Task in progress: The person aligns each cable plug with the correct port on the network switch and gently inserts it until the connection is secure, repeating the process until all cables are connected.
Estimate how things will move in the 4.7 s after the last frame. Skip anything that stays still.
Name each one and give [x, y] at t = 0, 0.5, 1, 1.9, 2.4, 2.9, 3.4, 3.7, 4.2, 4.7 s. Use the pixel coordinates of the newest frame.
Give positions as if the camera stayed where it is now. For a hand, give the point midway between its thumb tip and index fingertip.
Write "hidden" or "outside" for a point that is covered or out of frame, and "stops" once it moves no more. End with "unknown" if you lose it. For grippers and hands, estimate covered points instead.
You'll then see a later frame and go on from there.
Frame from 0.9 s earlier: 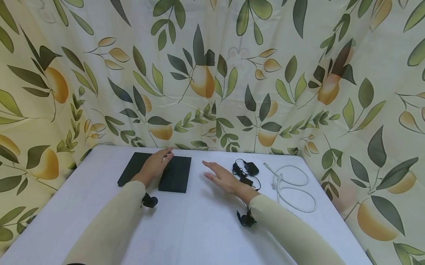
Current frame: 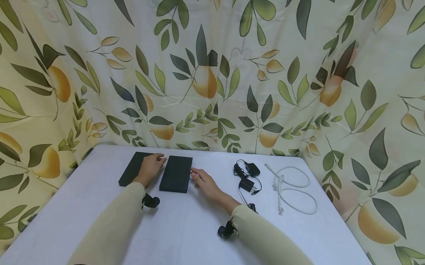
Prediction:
black network switch: [176, 174] [176, 174] [176, 174] [176, 174] [180, 174] [185, 175] [190, 176] [194, 177] [199, 179] [204, 180]
left hand: [172, 156] [173, 160] [174, 162] [175, 163] [179, 163] [183, 164] [188, 165] [192, 166] [196, 168] [200, 169]
right hand: [199, 171] [196, 174] [195, 178] [195, 179] [199, 179] [204, 181] [210, 182] [213, 183] [219, 185] [223, 187]

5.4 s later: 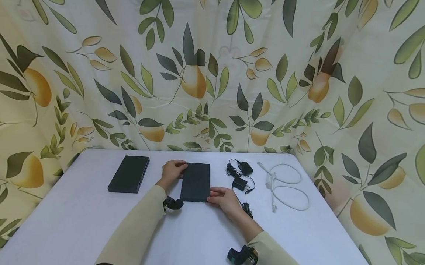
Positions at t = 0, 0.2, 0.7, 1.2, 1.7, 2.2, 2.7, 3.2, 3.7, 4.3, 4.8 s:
left hand: [194, 164] [194, 164] [188, 165] [181, 169] [180, 170] [179, 169] [185, 161] [189, 162] [184, 165] [181, 169] [181, 172]
right hand: [216, 193] [216, 193] [218, 188] [221, 179] [220, 183] [216, 186] [216, 186] [216, 187] [216, 183] [219, 178] [219, 175]

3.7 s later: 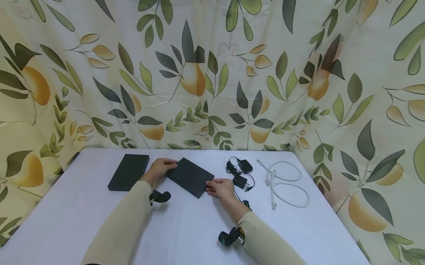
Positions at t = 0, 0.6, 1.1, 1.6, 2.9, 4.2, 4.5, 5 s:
left hand: [184, 163] [181, 167] [181, 171] [180, 172] [185, 173] stops
right hand: [216, 181] [218, 176] [219, 173] [219, 177] [232, 182] [240, 214] stops

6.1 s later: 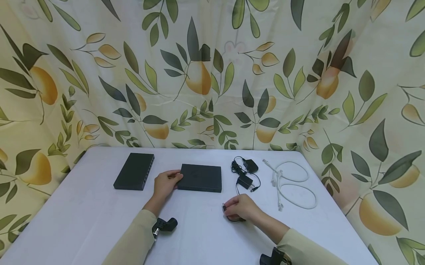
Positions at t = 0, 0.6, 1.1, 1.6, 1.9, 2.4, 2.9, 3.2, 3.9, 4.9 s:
right hand: [232, 210] [226, 207] [224, 205] [222, 202] [222, 200] [221, 198] [221, 197] stops

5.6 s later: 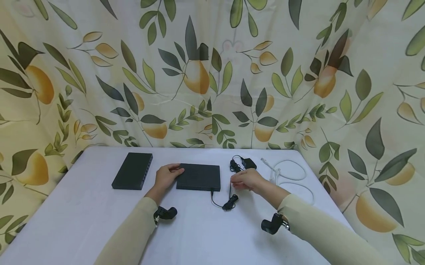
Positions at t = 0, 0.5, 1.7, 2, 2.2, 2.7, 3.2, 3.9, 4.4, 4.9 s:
black power adapter with cable: [238, 184] [238, 184] [239, 180] [238, 180] [238, 179] [236, 176] [230, 171] [214, 174] stops
right hand: [238, 179] [251, 174] [248, 179] [247, 178] [248, 178] [245, 176] [239, 169] [223, 169] stops

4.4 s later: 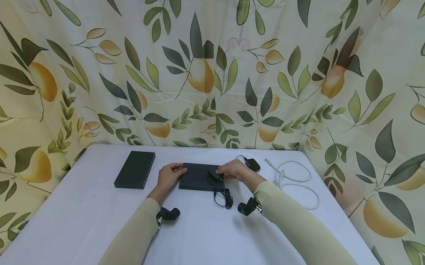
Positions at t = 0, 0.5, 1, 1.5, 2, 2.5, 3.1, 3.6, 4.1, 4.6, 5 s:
black power adapter with cable: [215, 177] [215, 175] [214, 175] [209, 174] [203, 172] [194, 171] stops
right hand: [225, 171] [226, 170] [226, 171] [219, 170] [215, 168] [207, 168] [205, 166] [208, 164] [228, 163] [229, 170] [229, 171]

